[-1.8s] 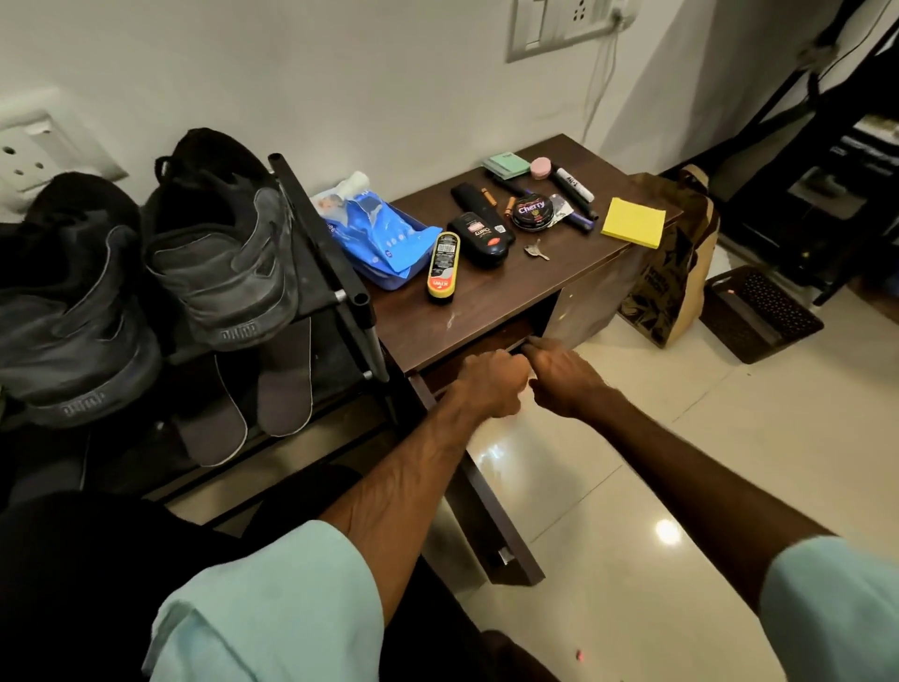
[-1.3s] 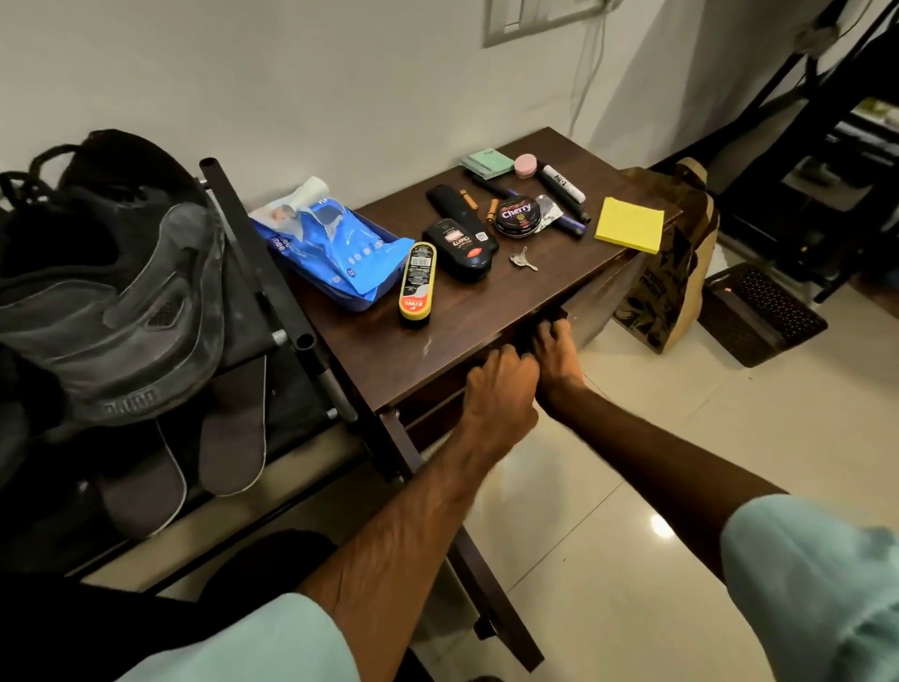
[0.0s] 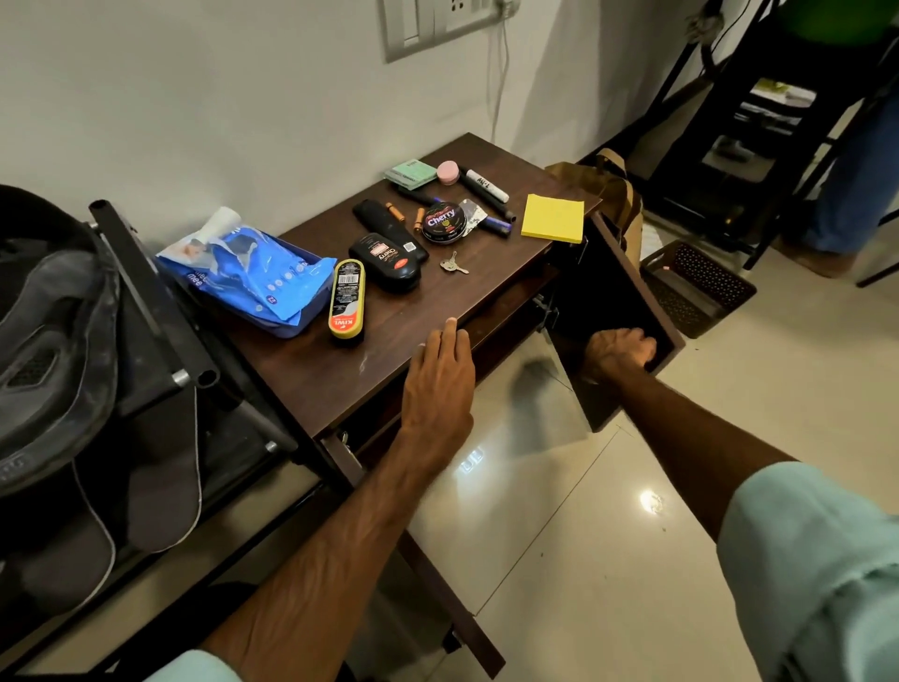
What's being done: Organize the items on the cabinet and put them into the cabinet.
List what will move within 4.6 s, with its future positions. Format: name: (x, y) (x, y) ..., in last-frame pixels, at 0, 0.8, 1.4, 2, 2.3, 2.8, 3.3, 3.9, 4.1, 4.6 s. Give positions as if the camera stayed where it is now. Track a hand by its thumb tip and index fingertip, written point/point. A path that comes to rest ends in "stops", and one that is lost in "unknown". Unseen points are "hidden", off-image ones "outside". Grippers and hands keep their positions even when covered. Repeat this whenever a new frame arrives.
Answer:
brown wooden cabinet door: (618, 316) (650, 292) stops
yellow Kiwi shoe shine sponge: (347, 298) (347, 298) (347, 298) (347, 298) (346, 287) (383, 320) (379, 322) (380, 328) (375, 328) (359, 319)
black shoe shine sponge case: (386, 260) (386, 260) (386, 260) (386, 260) (386, 260) (386, 260) (386, 260) (373, 256) (387, 261) (466, 409)
left hand: (466, 405)/(459, 325) (486, 381)/(480, 311) (476, 340)/(472, 312) (320, 335)/(309, 314) (323, 337)/(301, 314) (388, 310)/(355, 323) (399, 323)/(364, 331) (397, 332)/(362, 339) (396, 332)/(362, 339) (385, 328)/(347, 328)
right hand: (599, 369)/(613, 344) (598, 366)/(633, 305) (501, 285)/(496, 280) (326, 328)/(360, 296) (328, 317)/(352, 296) (373, 364)/(387, 312) (433, 300)/(412, 275) (377, 283)/(392, 264) (384, 292)/(403, 276) (457, 442)/(480, 423)

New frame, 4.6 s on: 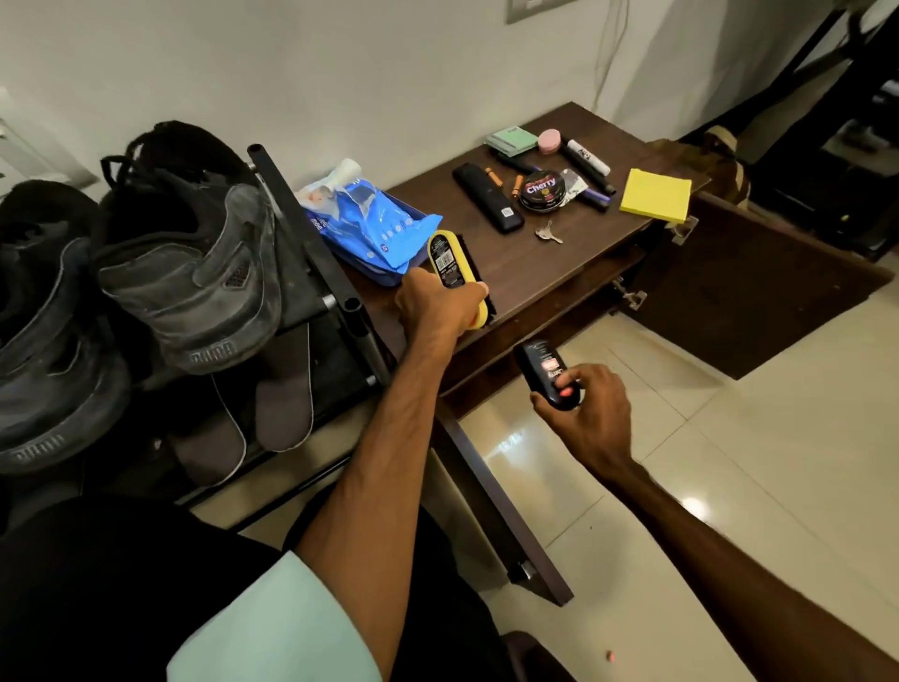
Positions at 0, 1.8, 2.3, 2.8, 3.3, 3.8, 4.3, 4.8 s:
yellow Kiwi shoe shine sponge: (457, 277) hidden hidden hidden (500, 349) stops
black remote control: (487, 197) (487, 197) (487, 197) (487, 197) (487, 197) (484, 197) (488, 224) (548, 217)
right hand: (535, 404)/(560, 389) (546, 405)/(549, 381) (549, 409)/(542, 388) (560, 409)/(550, 394) (558, 282)/(559, 267) (488, 224)/(510, 207) (498, 235)/(507, 241) (617, 158)/(595, 198)

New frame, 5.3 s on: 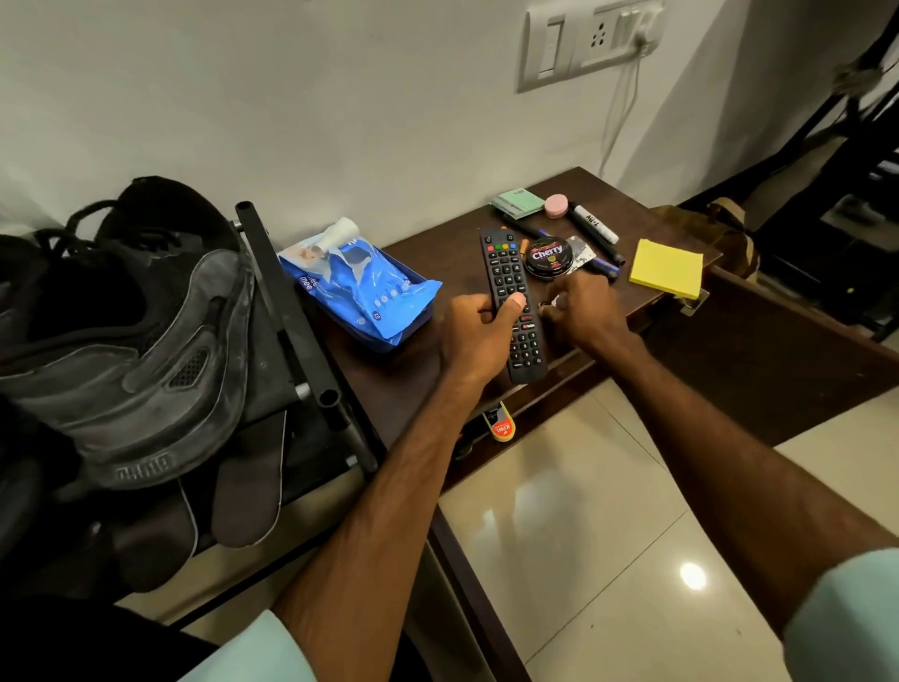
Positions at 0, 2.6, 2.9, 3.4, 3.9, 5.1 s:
black remote control: (513, 304) hidden hidden hidden (523, 403) (523, 403)
small silver keys: (552, 301) (562, 379) hidden hidden hidden hidden
round Cherry shoe polish tin: (548, 256) (548, 256) (548, 256) (548, 256) (548, 256) (549, 285)
right hand: (545, 308)/(551, 302) (580, 381)/(567, 371) (557, 377)/(554, 374) unknown

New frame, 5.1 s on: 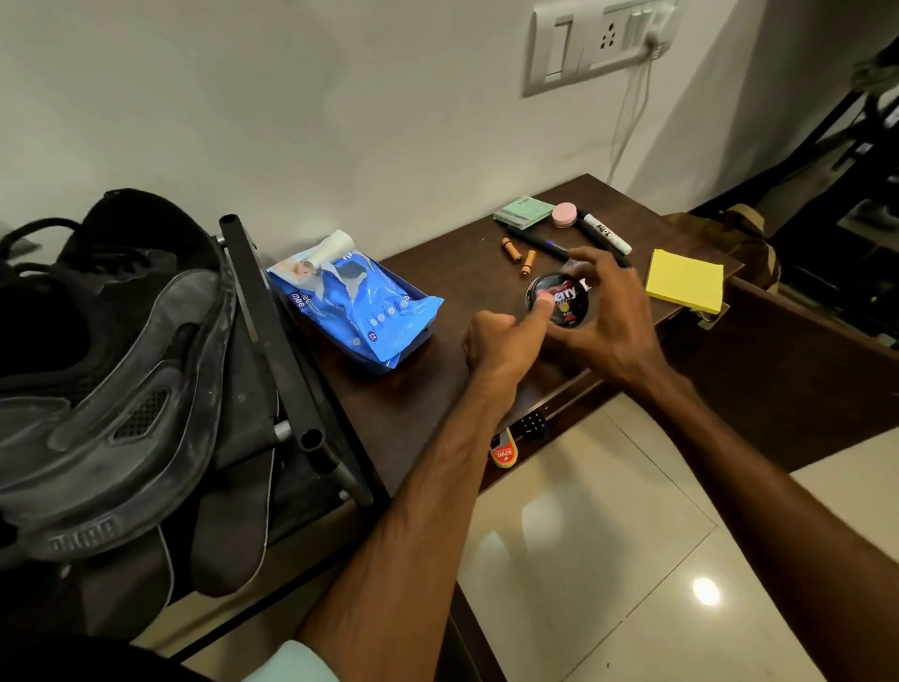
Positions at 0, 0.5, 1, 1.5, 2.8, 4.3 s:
round Cherry shoe polish tin: (558, 301) (537, 321) (543, 324) (623, 385) (595, 383) (603, 382)
silver pill blister pack: (577, 269) (585, 270) (577, 270) (645, 343) (620, 359) hidden
left hand: (550, 298)/(539, 332) (543, 318)/(521, 325) (547, 321)/(534, 328) (614, 383)/(596, 390) (609, 398)/(606, 399) (684, 388)/(678, 384)
right hand: (538, 322)/(572, 257) (603, 289)/(610, 262) (576, 274)/(593, 255) (665, 346)/(670, 334) (632, 362)/(632, 365) (698, 301)/(701, 314)

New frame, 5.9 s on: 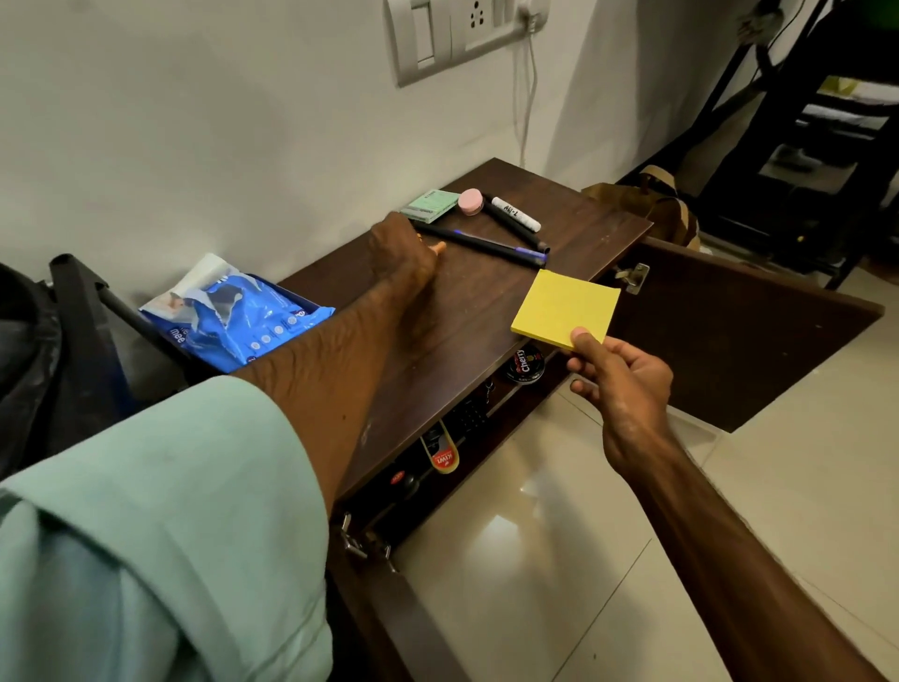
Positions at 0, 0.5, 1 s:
yellow sticky note pad: (566, 311) (558, 336) (558, 363)
right hand: (578, 335)/(578, 335) (571, 360)/(568, 360) (573, 391)/(571, 390)

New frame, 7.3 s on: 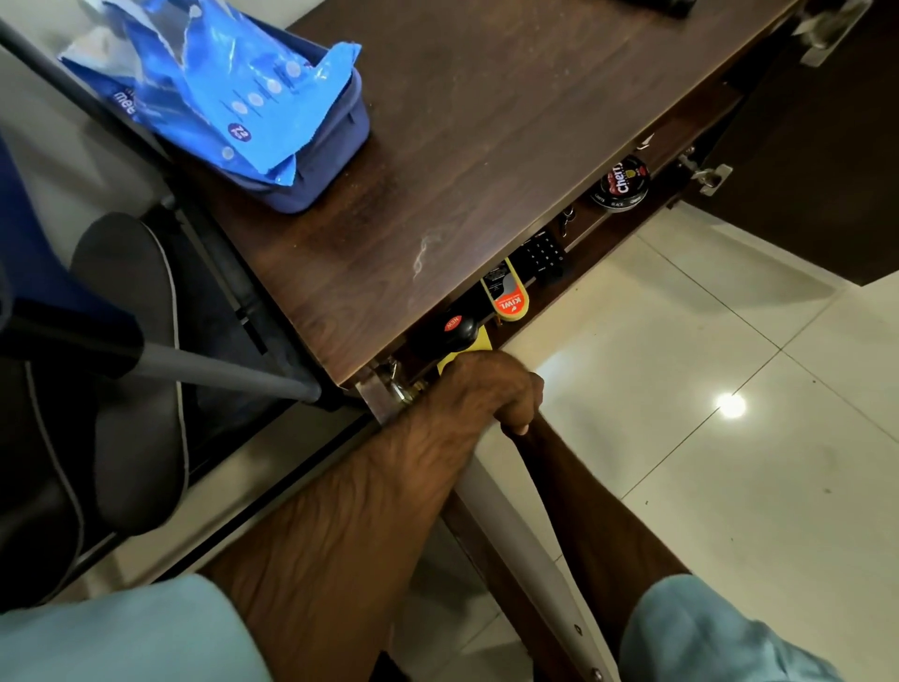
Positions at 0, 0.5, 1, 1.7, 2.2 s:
long black rod: (660, 4) (660, 4) (660, 4) outside outside
left hand: (535, 410)/(525, 386) (527, 402)/(517, 379) (546, 378)/(525, 363) (544, 115)/(562, 86) (530, 54)/(531, 106)

